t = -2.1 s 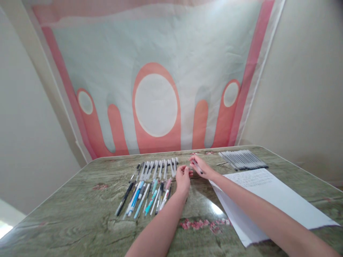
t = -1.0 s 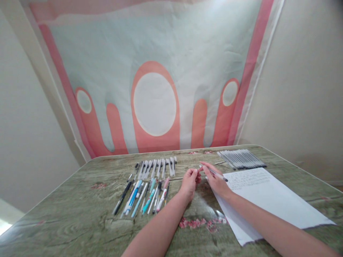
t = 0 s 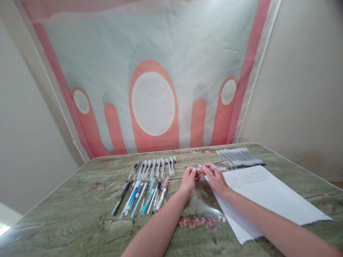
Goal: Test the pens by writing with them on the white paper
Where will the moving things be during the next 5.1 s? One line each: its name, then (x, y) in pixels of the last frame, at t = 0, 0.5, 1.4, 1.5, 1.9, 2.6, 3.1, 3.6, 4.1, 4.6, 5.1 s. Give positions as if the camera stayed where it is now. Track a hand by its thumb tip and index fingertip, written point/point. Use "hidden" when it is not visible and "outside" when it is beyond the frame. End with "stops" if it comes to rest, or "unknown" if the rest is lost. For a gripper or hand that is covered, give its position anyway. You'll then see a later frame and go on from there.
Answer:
clear pen with black end: (215, 169) (215, 169) (216, 168) (216, 168) (216, 168) (215, 168) (208, 172) (204, 176) (205, 175) (204, 174) (211, 180)
translucent pen cap: (200, 167) (200, 167) (200, 167) (200, 167) (200, 167) (200, 167) (191, 167) (190, 166) (191, 167) (196, 168) (192, 168)
left hand: (196, 169)/(196, 172) (196, 169)/(196, 172) (196, 169)/(197, 173) (196, 169)/(197, 173) (196, 168)/(197, 173) (196, 168)/(198, 173) (191, 167)/(194, 170) (191, 167)/(192, 169) (192, 167)/(192, 169) (197, 170)/(194, 167) (192, 167)/(190, 166)
right hand: (204, 167)/(202, 169) (204, 167)/(203, 170) (204, 167)/(203, 170) (204, 167)/(203, 170) (204, 167)/(204, 170) (204, 167)/(203, 171) (203, 170)/(199, 163) (202, 174)/(198, 168) (203, 174)/(199, 168) (201, 173)/(198, 168) (202, 175)/(195, 169)

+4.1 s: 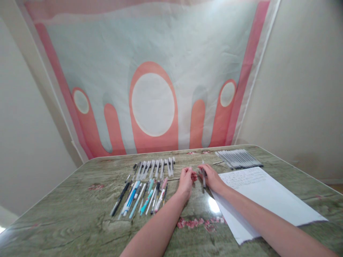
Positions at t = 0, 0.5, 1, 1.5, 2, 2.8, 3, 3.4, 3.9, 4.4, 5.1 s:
clear pen with black end: (204, 176) (203, 175) (209, 181) (205, 180) (202, 179) (196, 173) (195, 173) (194, 172) (202, 165) (222, 160) hidden
translucent pen cap: (190, 168) (195, 169) (191, 169) (191, 169) (190, 167) (185, 164) (185, 164) (184, 164) (194, 158) hidden hidden
left hand: (191, 168)/(191, 170) (196, 171)/(193, 168) (191, 168)/(189, 167) (191, 168)/(190, 168) (193, 169)/(188, 165) (191, 168)/(183, 161) (191, 168)/(183, 160) (190, 168)/(180, 161) (190, 168)/(179, 162) (191, 169)/(185, 164) (193, 177)/(191, 171)
right hand: (202, 175)/(198, 169) (200, 174)/(197, 169) (201, 176)/(194, 170) (198, 178)/(197, 176) (198, 179)/(196, 175) (199, 180)/(194, 177) (199, 180)/(193, 177) (197, 179)/(192, 176) (208, 170)/(207, 171) (227, 165)/(227, 166) (215, 165)/(216, 166)

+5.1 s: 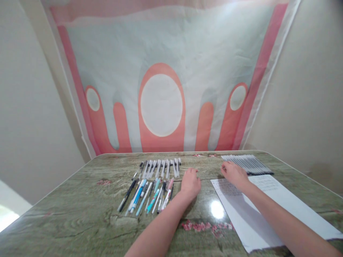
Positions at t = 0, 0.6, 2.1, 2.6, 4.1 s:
clear pen with black end: (180, 163) (179, 162) (198, 172) (198, 174) (189, 160)
left hand: (200, 179)/(199, 173) (182, 174)/(180, 169) (194, 180)/(195, 179) (192, 182)/(192, 177) (191, 164)/(192, 164)
right hand: (223, 168)/(224, 169) (182, 162)/(178, 157) (202, 171)/(199, 171) (204, 170)/(202, 172) (203, 164)/(203, 169)

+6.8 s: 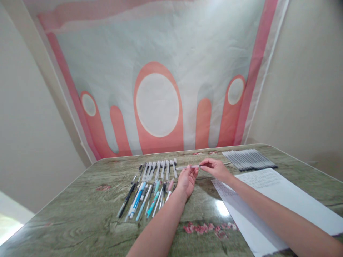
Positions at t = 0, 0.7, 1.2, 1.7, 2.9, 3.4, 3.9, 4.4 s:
right hand: (202, 168)/(201, 166) (203, 167)/(201, 166) (203, 167)/(202, 167) (204, 167)/(204, 169) (204, 167)/(203, 169) (203, 165)/(203, 171) stops

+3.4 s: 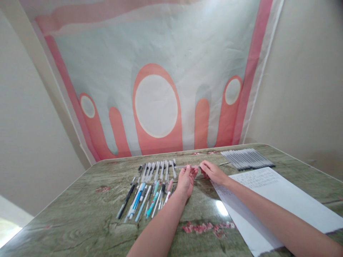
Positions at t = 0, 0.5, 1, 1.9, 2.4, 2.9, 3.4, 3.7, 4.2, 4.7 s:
clear pen with black end: (189, 166) (189, 166) (189, 166) (218, 148) (272, 178) (271, 180) stops
left hand: (189, 166)/(190, 166) (189, 165)/(190, 166) (190, 165)/(191, 166) (224, 194)/(223, 184) (227, 204)/(220, 182) stops
right hand: (201, 166)/(202, 171) (201, 166)/(202, 171) (201, 164)/(203, 173) (220, 144)/(212, 150) (257, 179)/(255, 181) (257, 183)/(262, 188) stops

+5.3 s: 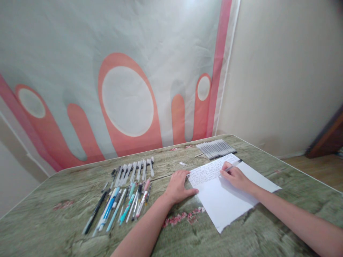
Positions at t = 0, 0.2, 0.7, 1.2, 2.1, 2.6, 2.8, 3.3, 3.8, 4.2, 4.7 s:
clear pen with black end: (231, 166) (231, 166) (232, 167) (229, 168) (167, 162) (185, 168) (196, 175) (197, 175) (201, 177) stops
left hand: (198, 193)/(192, 174) (198, 193)/(192, 174) (198, 193)/(192, 174) (195, 188)/(190, 175) (164, 171)/(161, 166) (173, 165)/(177, 168) (182, 170)/(187, 173) (184, 172)/(184, 176) (180, 170)/(181, 171) stops
right hand: (222, 172)/(225, 174) (223, 171)/(225, 174) (223, 171)/(226, 174) (217, 168)/(214, 169) (165, 163)/(162, 160) (175, 165)/(175, 161) (186, 170)/(186, 165) (187, 172)/(189, 167) (191, 173)/(185, 169) (191, 174)/(188, 172) (190, 174)/(187, 172)

